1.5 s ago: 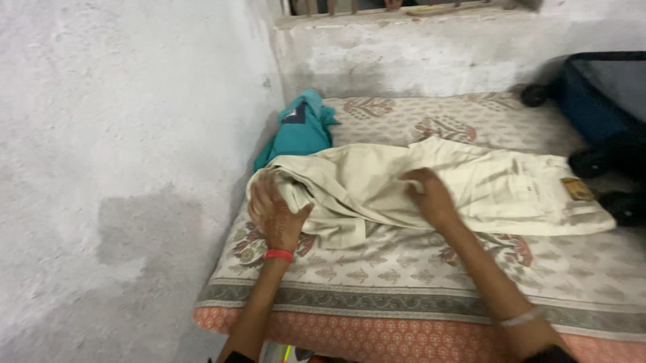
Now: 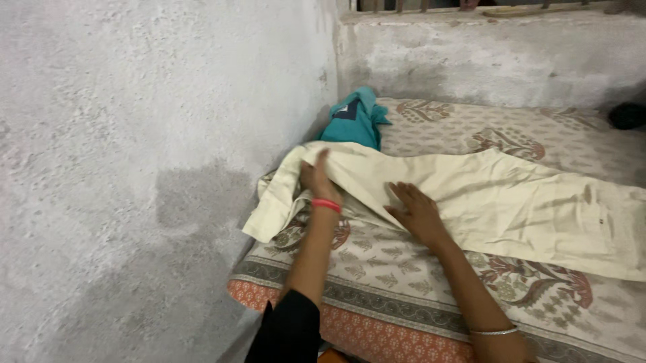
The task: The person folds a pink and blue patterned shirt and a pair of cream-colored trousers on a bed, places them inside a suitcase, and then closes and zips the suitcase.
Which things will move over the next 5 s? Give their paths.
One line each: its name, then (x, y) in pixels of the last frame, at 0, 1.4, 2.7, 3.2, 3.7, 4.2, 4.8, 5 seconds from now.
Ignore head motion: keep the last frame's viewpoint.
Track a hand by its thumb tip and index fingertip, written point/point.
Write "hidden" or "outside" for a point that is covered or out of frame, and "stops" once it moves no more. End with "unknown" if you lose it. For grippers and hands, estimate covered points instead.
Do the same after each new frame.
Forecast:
cream trousers: (454, 205) (475, 205) (472, 203) (461, 205) (448, 206) (453, 208) (455, 204) (444, 203)
left hand: (327, 151)/(318, 149) (431, 218)/(449, 205) (391, 218)/(397, 209) (386, 215)/(401, 203) (381, 223)/(392, 205) (426, 200)/(416, 176) (358, 187)/(356, 176) (343, 206)/(330, 202)
right hand: (388, 209)/(393, 184) (589, 207)/(609, 206) (633, 239)/outside (440, 173)/(439, 165) (377, 165)/(384, 155) (458, 208)/(468, 184) (465, 198)/(480, 179) (362, 208)/(382, 182)

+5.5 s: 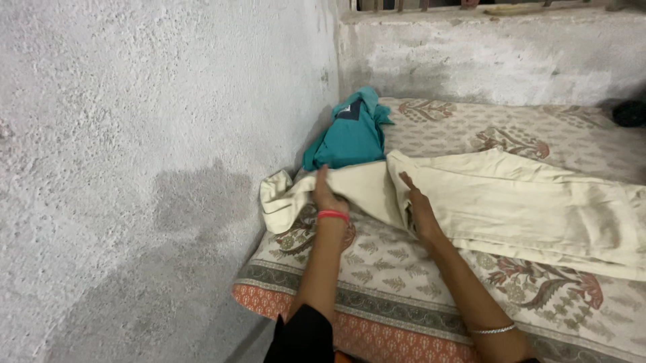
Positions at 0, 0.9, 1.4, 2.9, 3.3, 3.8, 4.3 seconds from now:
cream trousers: (464, 202) (510, 206) (520, 206) (514, 188) (539, 213) (547, 221) (524, 215)
left hand: (324, 168)/(327, 165) (434, 223)/(439, 209) (438, 226)/(452, 199) (549, 132)/(546, 127) (520, 195)/(504, 168) (518, 212)/(499, 182) (464, 189)/(439, 178)
right hand: (414, 189)/(405, 178) (427, 187)/(440, 170) (600, 219)/(580, 193) (564, 163)/(533, 159) (599, 222)/(616, 198) (460, 166)/(460, 153) (581, 214)/(616, 216)

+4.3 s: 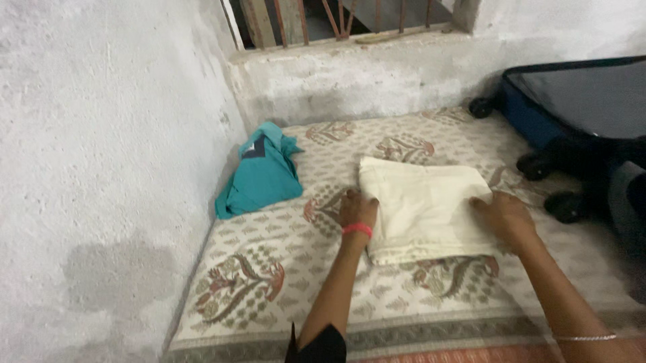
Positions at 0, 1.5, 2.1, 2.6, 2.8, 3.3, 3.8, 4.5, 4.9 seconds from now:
cream trousers: (429, 212) (555, 96) outside outside outside outside outside outside outside
gray suitcase strap with buckle: hidden hidden hidden hidden hidden hidden hidden (556, 241) outside
left hand: (374, 200)/(352, 194) (475, 96)/(464, 103) outside/(617, 149) outside/(603, 213) outside outside outside (585, 232)/(552, 244) (645, 187)/(613, 170)
right hand: (470, 200)/(496, 194) (631, 71)/(630, 83) outside outside outside outside outside outside outside

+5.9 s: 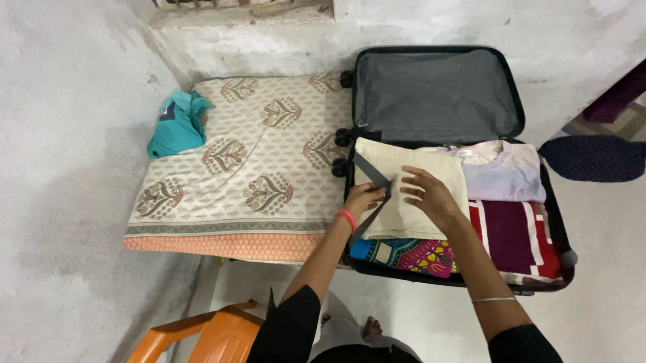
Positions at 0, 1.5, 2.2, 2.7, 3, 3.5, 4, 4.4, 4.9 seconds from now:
gray suitcase strap with buckle: (385, 189) (447, 195) (444, 195) (448, 193) (449, 193) (448, 195) (447, 194) (444, 195) (441, 193)
gray suitcase strap with buckle: hidden hidden (526, 181) (530, 184) (538, 174) (512, 187) (512, 189) stops
left hand: (384, 189)/(386, 189) (477, 195)/(469, 195) (469, 192)/(463, 193) (471, 192)/(466, 192) (471, 192)/(466, 192) (472, 196)/(467, 194) (473, 192)/(468, 193) (470, 194)/(467, 192) (464, 192)/(462, 191)
right hand: (415, 176)/(403, 173) (568, 224)/(560, 231) (517, 195)/(519, 185) (505, 194)/(522, 187) (525, 185)/(530, 173) (495, 185)/(491, 181) (492, 186)/(484, 185) (494, 191)/(487, 189) (497, 199)/(483, 187)

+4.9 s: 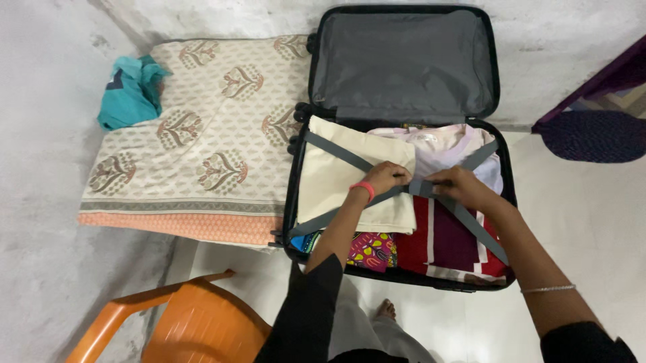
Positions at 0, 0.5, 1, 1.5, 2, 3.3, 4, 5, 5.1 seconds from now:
blue hard-shell suitcase: (402, 143) (402, 143) (402, 143) (402, 143) (402, 143) (402, 143) (411, 119) (409, 151) (408, 151)
gray suitcase strap with buckle: (386, 182) (372, 178) (365, 182) (365, 182) (365, 182) (365, 182) (365, 182) hidden hidden
gray suitcase strap with buckle: (444, 191) (428, 187) (417, 186) stops
left hand: (409, 181)/(409, 179) (390, 172)/(392, 170) (365, 165)/(358, 151) (385, 131)/(373, 111) (390, 59)/(385, 39) outside outside (386, 169)/(415, 149) (379, 191)/(407, 170)
right hand: (436, 192)/(424, 179) (423, 183)/(422, 183) (441, 164)/(444, 152) (428, 114)/(428, 104) (415, 45)/(413, 33) outside outside (414, 184)/(404, 165) (410, 200)/(397, 183)

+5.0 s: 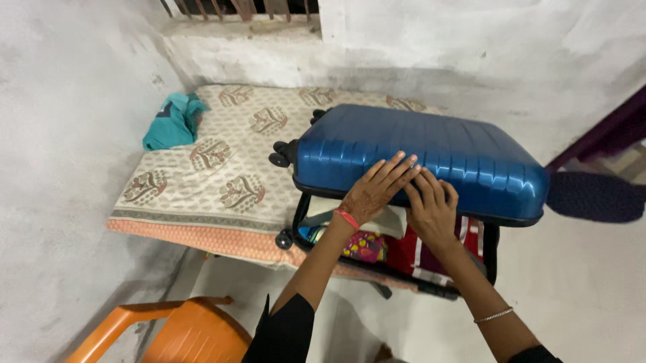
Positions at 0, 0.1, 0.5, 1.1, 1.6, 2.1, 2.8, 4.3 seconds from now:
blue hard-shell suitcase: (414, 187) (413, 187) (416, 191) (415, 190) (399, 192) (353, 220) (338, 242) (360, 200)
left hand: (392, 184)/(417, 165) (384, 204)/(410, 184) (390, 263)/(402, 241) (378, 261)/(394, 244) (428, 189)/(434, 167) (514, 157)/(495, 137) (508, 171)/(494, 145) (507, 290)/(506, 250)
right hand: (416, 198)/(407, 179) (412, 214)/(401, 195) (402, 260)/(396, 248) (389, 276)/(391, 256) (450, 178)/(447, 171) (501, 155)/(490, 153) (472, 164)/(469, 162) (501, 245)/(498, 236)

